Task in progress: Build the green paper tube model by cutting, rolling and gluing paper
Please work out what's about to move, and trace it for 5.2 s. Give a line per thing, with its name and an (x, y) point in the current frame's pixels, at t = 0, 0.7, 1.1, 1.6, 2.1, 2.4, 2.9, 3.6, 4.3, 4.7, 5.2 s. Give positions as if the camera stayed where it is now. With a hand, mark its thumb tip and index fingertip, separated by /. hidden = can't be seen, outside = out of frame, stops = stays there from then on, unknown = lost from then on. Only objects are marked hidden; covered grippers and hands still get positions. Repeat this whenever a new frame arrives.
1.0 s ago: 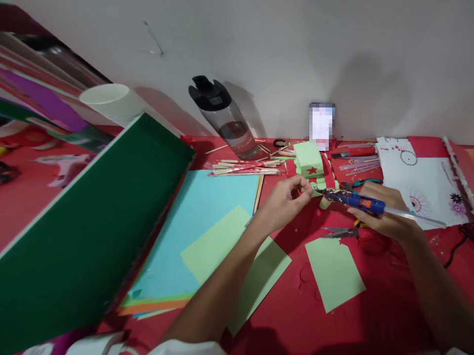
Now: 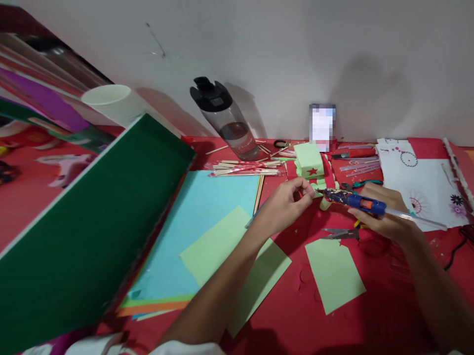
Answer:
blue hot glue gun: (360, 202) (359, 202) (361, 201) (360, 201) (366, 195) (379, 190) (379, 182) (396, 165) (390, 184) (391, 184) (398, 184)
right hand: (347, 206)/(362, 211) (347, 207)/(362, 212) (348, 206)/(360, 210) (348, 208)/(356, 209) (351, 201)/(363, 207) (371, 200)/(373, 211) (365, 196)/(365, 195) (390, 181)/(398, 187) (385, 193)/(396, 201) (387, 192)/(398, 192) (327, 210)/(326, 186)

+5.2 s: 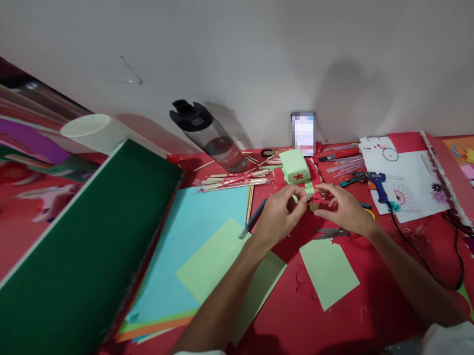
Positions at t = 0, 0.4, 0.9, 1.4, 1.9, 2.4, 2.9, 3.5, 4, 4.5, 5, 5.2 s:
tiny green paper star: (310, 197) (311, 198) (312, 202) (315, 206) (316, 206) (317, 206) (319, 202) hidden hidden hidden (319, 197) (312, 204)
left hand: (303, 198)/(305, 202) (305, 198)/(306, 203) (303, 202)/(307, 207) (306, 207)/(307, 211) (307, 207)/(307, 212) (305, 208)/(311, 210) (302, 207)/(313, 201) (307, 215)/(320, 196) (308, 217)/(323, 202) (310, 212)/(321, 194) (301, 198)/(299, 206) (316, 210)/(315, 196)
right hand: (316, 211)/(312, 188) (314, 208)/(308, 197) (315, 209)/(309, 202) (312, 211)/(310, 205) (313, 211)/(311, 206) (314, 212)/(310, 204) (318, 209)/(312, 201) (317, 208)/(315, 200) (320, 208)/(314, 198) (317, 209)/(316, 205) (313, 213)/(316, 195) (310, 220)/(316, 198)

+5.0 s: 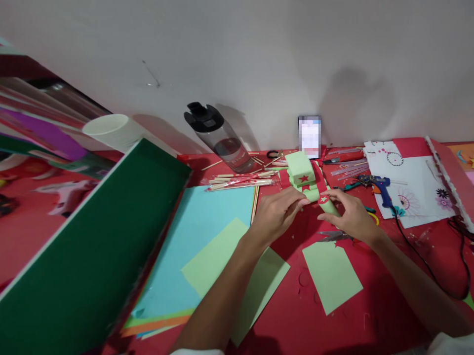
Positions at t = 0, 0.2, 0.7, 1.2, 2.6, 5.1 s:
green paper tube: (328, 206) (327, 211) (318, 194) (330, 177) (310, 169) (300, 176)
tiny green paper star: (324, 199) (317, 207) hidden hidden hidden hidden
left hand: (306, 200)/(304, 208) (321, 212)/(320, 198) (305, 194)/(301, 189) (288, 186)/(281, 175) (286, 183)/(287, 165) unknown
right hand: (318, 215)/(320, 197) (314, 222)/(321, 200) (328, 201)/(330, 186) (344, 183)/(344, 176) (323, 172)/(325, 165) (313, 184)/(318, 178)

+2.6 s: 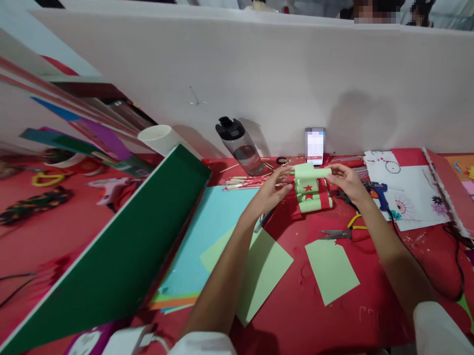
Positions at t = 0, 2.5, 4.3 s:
green paper tube: (313, 174) (305, 179) (311, 174)
right hand: (325, 177)/(326, 170) (316, 186)/(321, 182) (322, 180)/(325, 179)

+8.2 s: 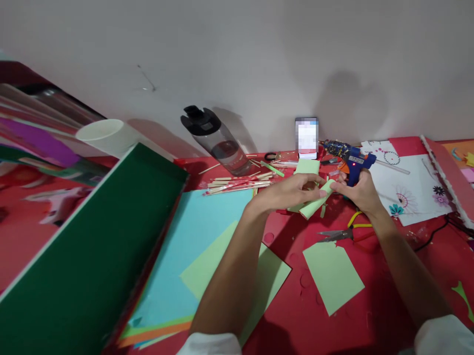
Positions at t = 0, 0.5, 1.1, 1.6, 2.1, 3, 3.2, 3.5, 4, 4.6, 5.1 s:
blue hot glue gun: (352, 158) (352, 158) (360, 154) (352, 159) (367, 151) (380, 152) (374, 152) (363, 151) (359, 158) (354, 165) (354, 165)
green paper tube: (318, 199) (316, 198) (312, 194) (314, 195) (315, 201) (300, 185) (299, 165) (301, 165) (306, 175) (309, 177) (309, 178)
left hand: (332, 193)/(328, 188) (331, 193)/(325, 190) (321, 188)/(320, 183) (326, 189)/(322, 184) (324, 196)/(323, 192) (301, 179)/(314, 171) (303, 157)/(304, 151) (302, 159)/(300, 140) (310, 169)/(311, 154) (313, 172)/(315, 156) (313, 171)/(316, 156)
right hand: (326, 182)/(344, 181) (330, 176)/(336, 177) (336, 174)/(340, 170) (332, 177)/(337, 176) (345, 167)/(349, 167) (361, 162)/(368, 165) unknown

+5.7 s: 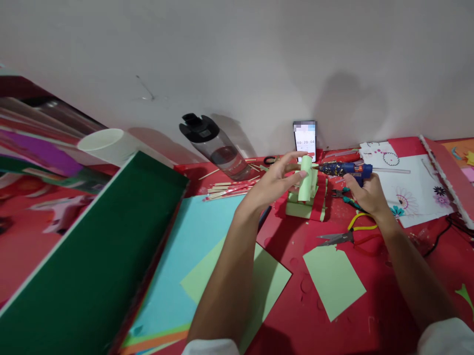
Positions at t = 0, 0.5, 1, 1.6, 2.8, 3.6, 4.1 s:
blue hot glue gun: (349, 170) (349, 171) (346, 175) (348, 175) (347, 176) (348, 175) (380, 160)
green paper tube: (305, 178) (304, 178) (302, 175) (303, 175) (302, 174) (303, 178) (295, 171)
left hand: (308, 172)/(310, 157) (308, 172)/(310, 157) (304, 168)/(305, 154) (304, 169)/(306, 154) (303, 167)/(305, 152) (306, 171)/(308, 157) (298, 162)/(297, 156)
right hand: (342, 175)/(350, 189) (341, 175)/(348, 188) (339, 181)/(336, 182) (339, 181)/(337, 181) (338, 184)/(339, 188) (340, 182)/(337, 182) (366, 182)/(369, 178)

